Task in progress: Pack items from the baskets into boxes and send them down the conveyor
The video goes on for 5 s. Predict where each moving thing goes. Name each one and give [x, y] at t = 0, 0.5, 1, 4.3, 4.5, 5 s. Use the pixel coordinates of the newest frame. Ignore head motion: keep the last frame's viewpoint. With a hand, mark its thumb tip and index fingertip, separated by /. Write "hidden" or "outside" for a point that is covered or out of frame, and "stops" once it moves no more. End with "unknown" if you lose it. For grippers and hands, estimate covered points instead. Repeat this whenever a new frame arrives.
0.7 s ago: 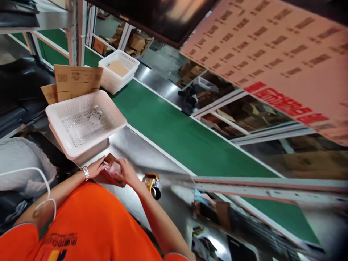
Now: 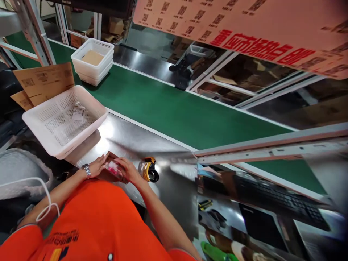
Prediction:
small brown cardboard box: [114, 167] [116, 168] [116, 169] [115, 171] [118, 174] [129, 177]
yellow tape dispenser: [148, 170] [148, 170] [148, 170] [136, 192] [138, 193] [147, 185]
left hand: [106, 166]/[108, 156] [109, 173]/[109, 160] [113, 163]/[109, 155] [110, 157]/[103, 154] [119, 171]/[120, 157] [126, 187]/[138, 164]
right hand: [118, 167]/[113, 162] [122, 168]/[123, 164] [127, 172]/[127, 167] [139, 203]/[137, 191] [138, 201]/[135, 189] [152, 197]/[146, 182]

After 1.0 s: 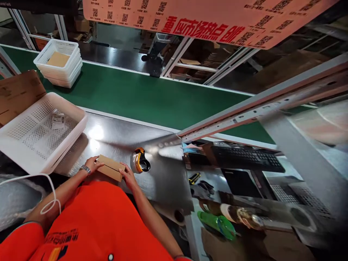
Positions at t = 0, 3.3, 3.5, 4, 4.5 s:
small brown cardboard box: [110, 168] [111, 170] [116, 173] [127, 174] [96, 167]
yellow tape dispenser: [140, 161] [131, 187] [132, 186] [135, 177] [112, 170]
left hand: [105, 164]/[100, 156] [101, 158]/[94, 157] [112, 170]/[111, 156] [121, 184]/[127, 159] [88, 171]/[87, 157]
right hand: [120, 169]/[119, 163] [136, 196]/[133, 185] [134, 194]/[131, 183] [145, 188]/[137, 175] [118, 177]/[113, 168]

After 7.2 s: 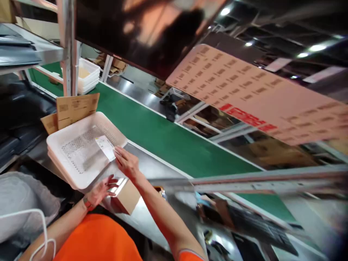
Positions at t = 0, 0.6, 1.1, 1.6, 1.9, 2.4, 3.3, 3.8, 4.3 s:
white shipping label: [107, 148] [140, 196] [171, 252] outside outside outside outside [133, 193] [127, 190]
left hand: [105, 181]/[115, 178] [143, 211]/[139, 207] outside/[165, 260] outside outside outside outside [128, 207]/[127, 210] [119, 211]/[127, 207]
right hand: [115, 157]/[110, 154] [150, 216]/[141, 213] outside outside outside unknown

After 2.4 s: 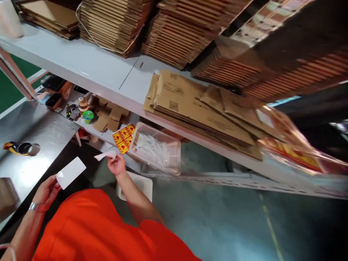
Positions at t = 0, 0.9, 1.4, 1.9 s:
white shipping label: [71, 173] [34, 189] outside [2, 197]
left hand: [57, 176]/[55, 178] [30, 205]/[34, 203] [10, 204]/[15, 203] [22, 206]/[21, 196]

